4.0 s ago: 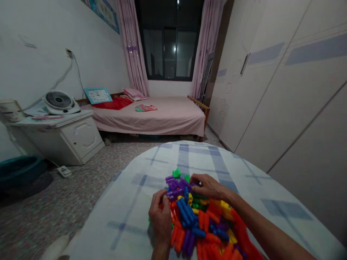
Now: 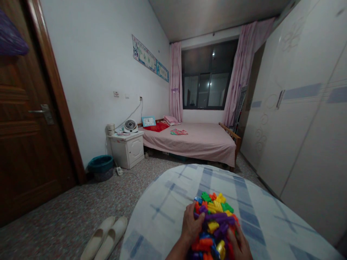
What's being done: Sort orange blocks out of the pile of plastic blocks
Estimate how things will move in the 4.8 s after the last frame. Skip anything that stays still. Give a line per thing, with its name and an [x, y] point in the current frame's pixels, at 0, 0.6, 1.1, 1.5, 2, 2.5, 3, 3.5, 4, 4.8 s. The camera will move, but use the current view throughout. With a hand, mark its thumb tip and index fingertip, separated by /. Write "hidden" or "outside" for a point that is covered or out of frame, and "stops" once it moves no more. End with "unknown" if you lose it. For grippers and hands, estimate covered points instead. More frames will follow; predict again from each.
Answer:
pile of colorful plastic blocks: [214, 225] [215, 233] [216, 256] [216, 233] [218, 231] [217, 238] [217, 240] [217, 245] [215, 229] [217, 243]
left hand: [203, 213]/[197, 203] [219, 224]/[221, 218] outside/[201, 248] outside/[211, 232] [212, 202]/[212, 197] [194, 256]/[195, 212] [215, 243]/[210, 212] [217, 198]/[211, 190] [201, 216]/[201, 190] [217, 227]/[216, 203]
right hand: [229, 230]/[229, 221] [228, 233]/[221, 222] outside outside/[224, 247] [226, 221]/[226, 212] [244, 236]/[246, 222] [224, 230]/[227, 217] unknown

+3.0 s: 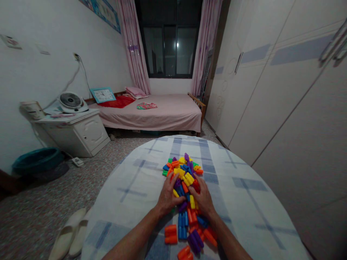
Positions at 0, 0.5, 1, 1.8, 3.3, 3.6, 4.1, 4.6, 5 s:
pile of colorful plastic blocks: [185, 195] [185, 200] [184, 187] [184, 200] [184, 195] [183, 197] [183, 203] [182, 186] [181, 188]
left hand: [183, 198]/[179, 175] [183, 164]/[178, 157] [171, 180]/[171, 159] [184, 187]/[183, 167] [164, 180]/[161, 169] [171, 186]/[168, 175] [183, 170]/[187, 164] [169, 156]/[170, 154] [184, 154]/[186, 158]

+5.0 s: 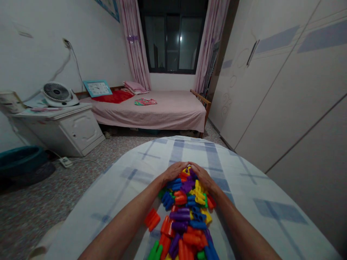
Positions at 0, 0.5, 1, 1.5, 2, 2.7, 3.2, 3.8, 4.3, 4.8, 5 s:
pile of colorful plastic blocks: [184, 213] outside outside [184, 258] [182, 249] [182, 242] [183, 228] [185, 217] [180, 212] [181, 217] [181, 217]
left hand: [187, 164]/[190, 169] [183, 259]/[190, 215] outside [177, 215]/[177, 196] outside/[135, 244] [180, 218]/[179, 193] outside [176, 206]/[172, 189] [145, 180]/[152, 176] [152, 180]/[159, 178] [155, 182]/[160, 179]
right hand: [192, 166]/[188, 162] [191, 254]/[186, 212] outside [192, 220]/[191, 196] outside [189, 218]/[188, 203] outside [188, 222]/[191, 200] [215, 194]/[214, 184] [211, 194]/[211, 185] [205, 199]/[204, 187]

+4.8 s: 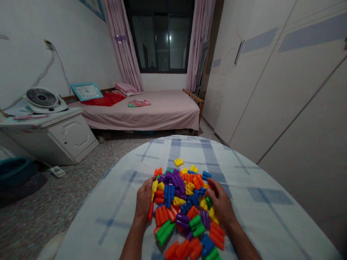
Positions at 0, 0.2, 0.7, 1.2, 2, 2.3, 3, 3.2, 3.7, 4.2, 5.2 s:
orange plastic block: hidden hidden [210, 195] [213, 194] [228, 187] hidden hidden hidden [239, 193] stops
orange plastic block: hidden hidden hidden hidden [203, 187] [203, 187] [228, 185] [224, 186] [228, 189] stops
orange plastic block: [194, 179] [194, 179] [194, 179] [194, 179] [194, 179] [194, 179] [194, 179] [194, 179] [200, 185] [200, 186] [226, 182]
right hand: [210, 188]/[209, 180] [205, 193]/[203, 181] [209, 190]/[206, 183] [211, 193]/[207, 181] [224, 188]/[224, 178] [223, 187]/[226, 178] [227, 187]/[226, 179] [224, 187]/[223, 180] [204, 194]/[199, 180] [204, 194]/[200, 182] [227, 186]/[228, 178]

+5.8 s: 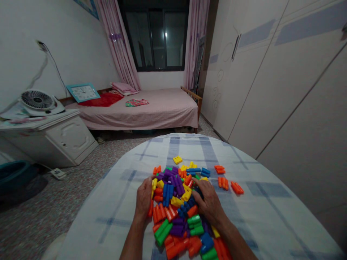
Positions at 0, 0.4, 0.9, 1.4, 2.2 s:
orange plastic block: [188, 181] [192, 187] [193, 188] [210, 177] [221, 174]
right hand: [194, 191]/[191, 178] [194, 192]/[189, 179] [202, 193]/[193, 186] [211, 181]/[210, 177] [209, 183]/[207, 176]

